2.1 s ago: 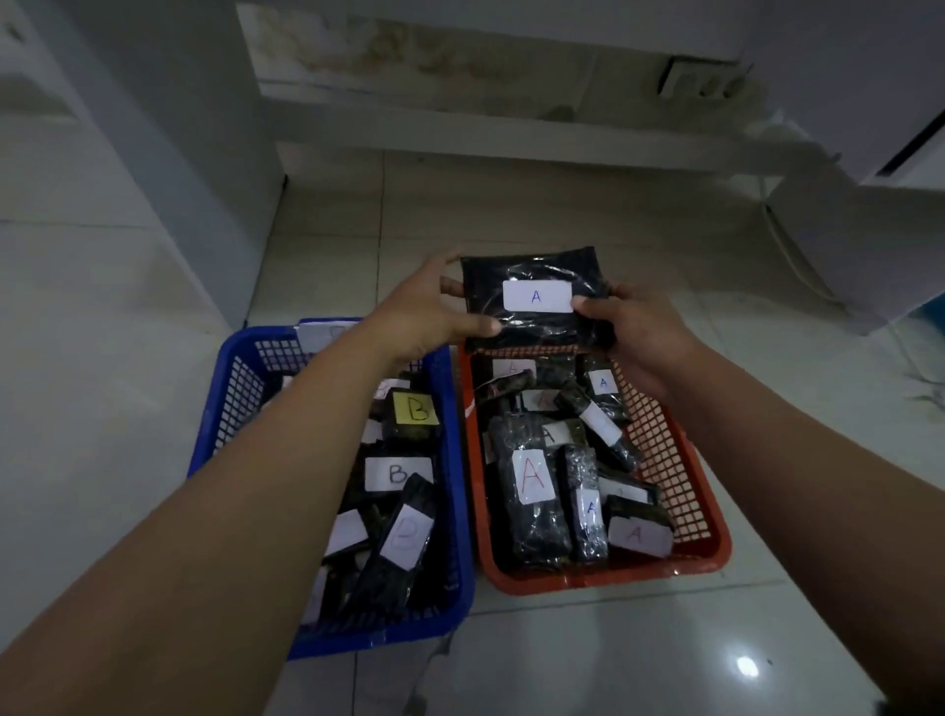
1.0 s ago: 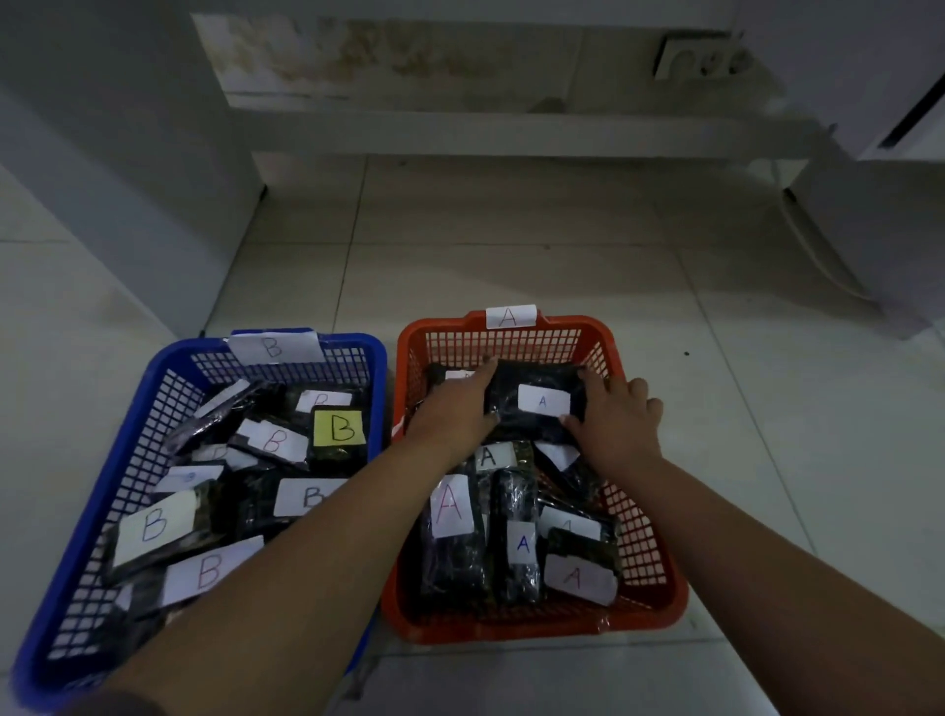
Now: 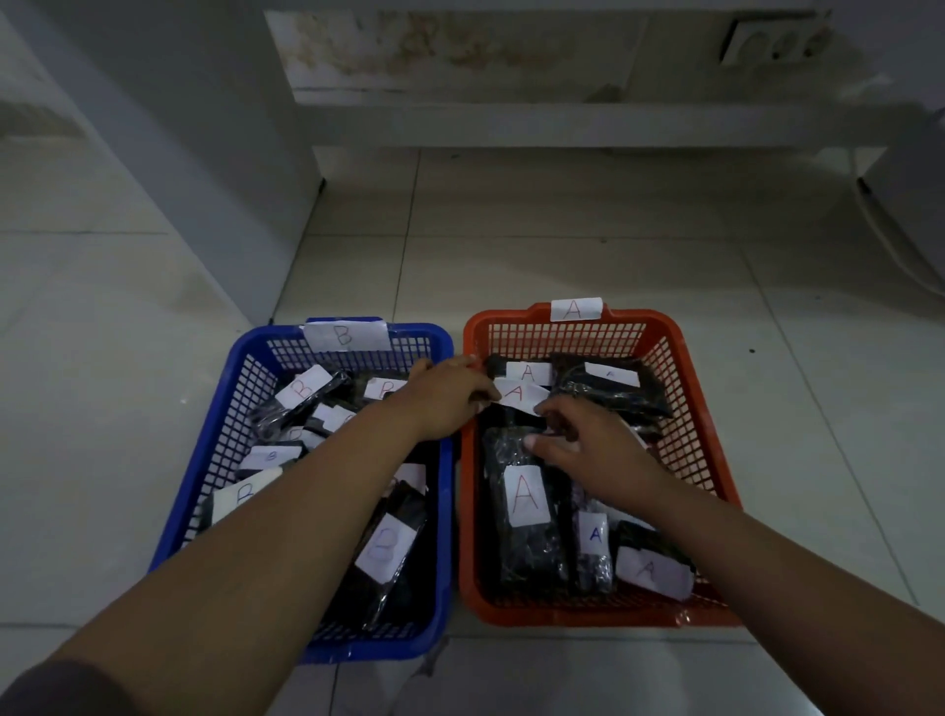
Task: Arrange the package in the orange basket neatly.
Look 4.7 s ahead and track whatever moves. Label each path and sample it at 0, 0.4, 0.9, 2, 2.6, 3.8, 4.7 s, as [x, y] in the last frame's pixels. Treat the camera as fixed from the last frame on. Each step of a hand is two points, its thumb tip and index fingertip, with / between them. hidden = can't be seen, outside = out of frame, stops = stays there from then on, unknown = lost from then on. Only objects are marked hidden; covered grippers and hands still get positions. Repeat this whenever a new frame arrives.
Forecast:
wide black package with small blue A: [611, 384] [611, 384] [611, 384] [611, 384] [596, 378] [653, 362] [607, 406]
large long black package with red A: [524, 505] [525, 495] [564, 475] [634, 581] stops
small package with oversized red A label: [518, 394] [516, 394] [519, 392] [511, 448] [523, 508] [502, 530] [502, 530]
medium black package with red A: hidden hidden hidden [560, 408] [560, 408] [565, 419] [560, 503]
left hand: [485, 398]/[505, 389] [478, 401]/[503, 382] [490, 408]/[509, 387] [534, 484]/[518, 427] [564, 465]/[549, 448] [554, 405]/[560, 395] [546, 494]/[555, 468]
right hand: [523, 436]/[530, 406] [500, 463]/[524, 413] [545, 435]/[552, 399] [610, 507]/[582, 499] [611, 406]/[603, 363] [674, 385]/[676, 373] [607, 424]/[613, 373]

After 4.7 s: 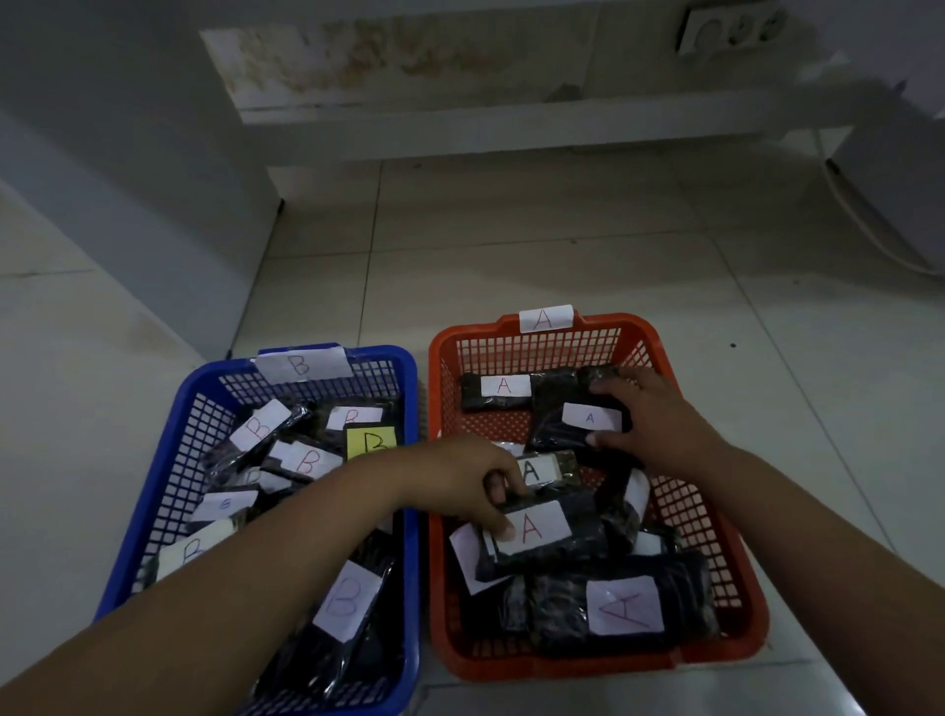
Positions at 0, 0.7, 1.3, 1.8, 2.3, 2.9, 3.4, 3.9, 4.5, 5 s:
wide black package with small blue A: [585, 418] [602, 363] [491, 399] [491, 406] [530, 428] stops
slim black package with red A: [514, 388] [522, 378] [465, 325] [455, 342] [490, 395] [498, 399] [500, 401] [559, 373] [598, 393] [638, 404]
small black package with blue A: [600, 402] [600, 402] [600, 402] [600, 402] [600, 402] [629, 404] [656, 400] [674, 441] stops
olive package with black A: [537, 471] [537, 471] [537, 471] [537, 471] [537, 471] [537, 471] [537, 471] [537, 471] [537, 471] [555, 485]
left hand: [519, 525]/[530, 492] [511, 403]/[501, 366] [459, 363]/[445, 336] [452, 381]/[434, 351] [467, 428]/[461, 375] [478, 433]/[471, 377] [477, 431]/[473, 380] [536, 411]/[531, 356] [548, 408]/[551, 334] [541, 497]/[547, 471]
right hand: [584, 438]/[588, 382] [621, 360]/[616, 333] [524, 380]/[505, 362] [522, 418]/[518, 397] [643, 420]/[632, 367] [570, 438]/[552, 429] [585, 417]/[570, 398] [646, 353]/[633, 353] [638, 385]/[624, 371] [685, 402]/[683, 389]

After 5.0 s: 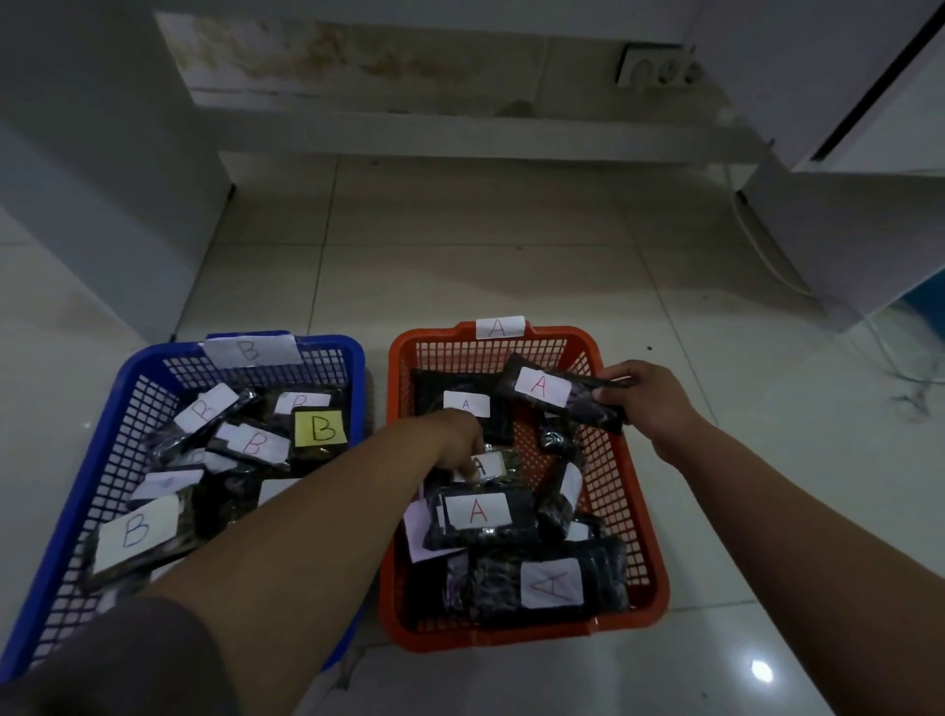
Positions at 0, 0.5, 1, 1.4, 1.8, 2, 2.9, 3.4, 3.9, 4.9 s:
slim black package with red A: [560, 394] [566, 388] [533, 417] [526, 418] [527, 417] [527, 417] [538, 409] [547, 417] [540, 411] [528, 421]
small black package with blue A: [554, 434] [554, 434] [554, 434] [554, 434] [547, 398] [546, 392] [576, 355] [609, 388] [566, 388] [555, 402]
olive package with black A: [489, 466] [468, 460] stops
left hand: [475, 475]/[481, 454] [463, 459]/[462, 443] [452, 413]/[467, 396] [473, 437]/[474, 418] [491, 437]/[505, 420] [478, 441]/[493, 422] [556, 431]/[540, 384] [549, 432]/[552, 380] [512, 406]/[523, 390] [491, 410]/[512, 391]
right hand: [597, 394]/[597, 382] [596, 389]/[603, 390] [544, 432]/[550, 416] [534, 439]/[537, 424] [545, 405]/[536, 379] [547, 421]/[535, 352] [566, 356]/[581, 312] [589, 382]/[592, 338] [557, 384]/[556, 344] [544, 428]/[537, 365]

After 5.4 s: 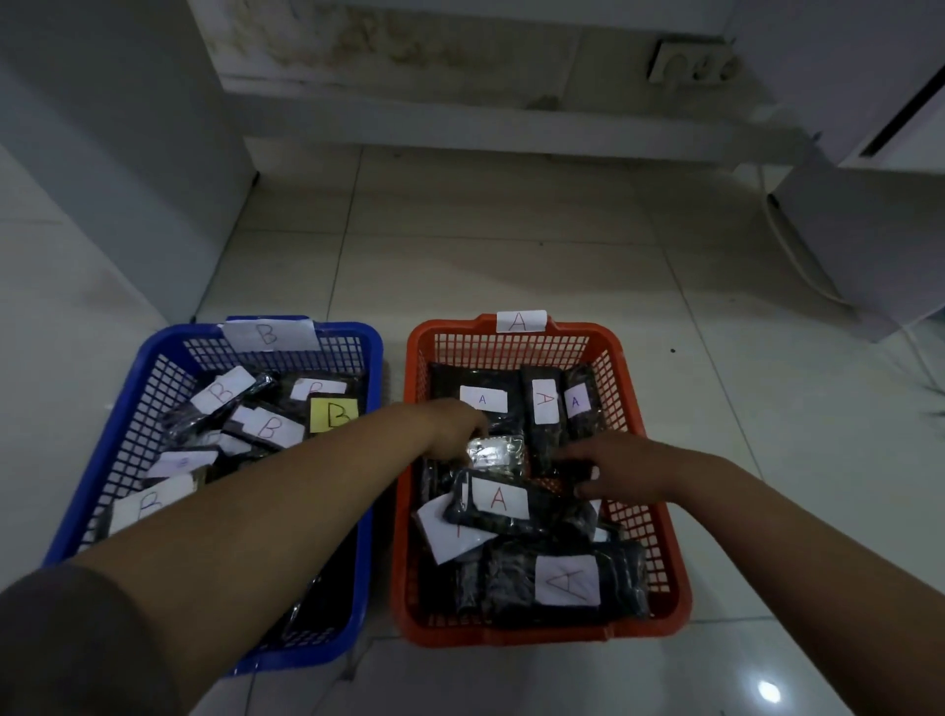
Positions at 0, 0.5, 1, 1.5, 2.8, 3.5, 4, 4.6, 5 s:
small package with oversized red A label: [450, 528] [450, 528] [450, 528] [450, 528] [450, 528] [465, 534] [558, 435] [585, 397] [556, 410]
medium black package with red A: [503, 502] [507, 500] [525, 475] [552, 395] [558, 367] stops
olive package with black A: [495, 452] [496, 447] [488, 363] [490, 381] [476, 363] stops
flat black package with small blue A label: hidden hidden [428, 465] [428, 465] [431, 466] [438, 453] [480, 382] [493, 405] [507, 409]
left hand: [472, 461]/[485, 438] [483, 449]/[489, 428] [467, 360]/[478, 340] [479, 397]/[497, 357] [436, 440]/[450, 445] [435, 425]/[453, 422] [440, 357]/[443, 348] [470, 372]/[453, 374] [490, 432]/[498, 395]
right hand: [569, 487]/[538, 457] [527, 506]/[506, 452] [538, 500]/[513, 456] [549, 433]/[558, 386] [549, 406]/[539, 395] [481, 536]/[462, 483] [573, 429]/[568, 409] [609, 383]/[604, 366] [559, 412]/[562, 377]

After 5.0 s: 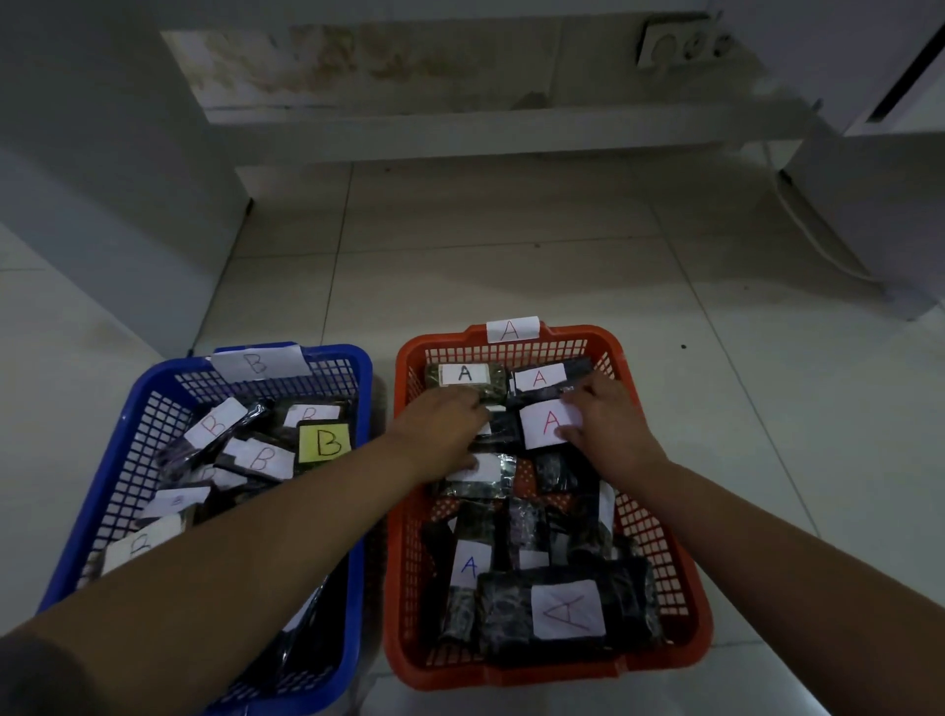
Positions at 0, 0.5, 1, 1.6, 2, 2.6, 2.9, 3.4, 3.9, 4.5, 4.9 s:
large long black package with red A: [567, 608] [567, 608] [567, 608] [567, 608] [567, 608] [567, 608] [567, 608] [567, 608] [567, 608] [584, 578] [656, 449]
flat black package with small blue A label: [495, 428] [481, 422] [470, 426] stops
black roll package with white label: [600, 509] [600, 509] [600, 514] [573, 491] [571, 493] [565, 489] [569, 470] [568, 482] [590, 527] stops
narrow shiny package with blue A: [529, 534] [529, 534] [529, 534] [529, 534] [529, 534] [529, 534] [529, 534] [529, 534] [529, 534] [538, 561] [544, 578]
narrow dark package with blue A: [470, 568] [470, 568] [470, 568] [446, 587] [466, 607] stops
left hand: [487, 449]/[494, 409] [462, 436]/[477, 398] [538, 499]/[535, 484] [476, 520]/[487, 486] [534, 479]/[534, 450] [528, 485]/[522, 451] [533, 466]/[519, 447] [457, 439]/[471, 433] [519, 500]/[528, 470] [500, 515]/[529, 500] [551, 502]/[563, 503]
right hand: [559, 423]/[561, 385] [555, 437]/[562, 406] [617, 516]/[563, 480] [565, 489]/[567, 454] [572, 469]/[552, 441] [603, 470]/[590, 452] [621, 474]/[612, 452] [619, 474]/[610, 448] [599, 503]/[598, 503] [615, 601]/[573, 544] [666, 470]/[661, 412]

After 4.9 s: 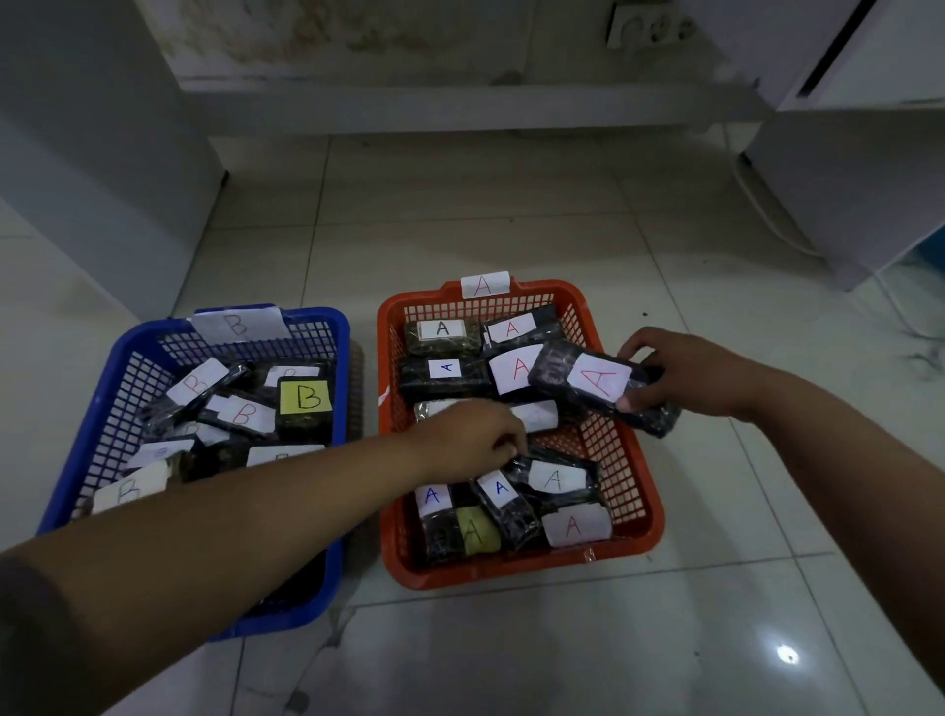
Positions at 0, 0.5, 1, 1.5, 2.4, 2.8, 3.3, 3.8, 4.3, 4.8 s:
large long black package with red A: [602, 384] [607, 390] [612, 385] [625, 390] [551, 420] [581, 413] [602, 408] [592, 447] [494, 415] [449, 380]
narrow shiny package with blue A: [505, 502] [495, 514] [489, 523] [485, 501] [485, 501] [491, 514] [470, 474] [469, 480] [467, 487] [466, 494]
black package with thin dark A: [555, 477] [552, 470] [554, 462] [555, 451] [541, 460] stops
olive package with faint red A: [576, 523] [576, 523] [576, 523] [576, 523] [576, 523] [576, 523] [580, 519] [523, 499] [537, 525] [537, 525]
left hand: [516, 444]/[527, 446] [514, 466]/[517, 443] [509, 447]/[512, 435] [524, 458]/[529, 419] [439, 478]/[470, 443] [486, 499]/[518, 492] [565, 524]/[545, 503] [517, 511]/[520, 470] [478, 478]/[483, 444] [477, 521]/[445, 453]
right hand: [617, 411]/[615, 361] [609, 410]/[620, 370] [614, 401]/[625, 362] [623, 406]/[634, 367] [574, 432]/[574, 398] [615, 425]/[607, 389] [625, 428]/[619, 393] [617, 447]/[601, 409] [539, 429]/[535, 396] [500, 408]/[488, 359]

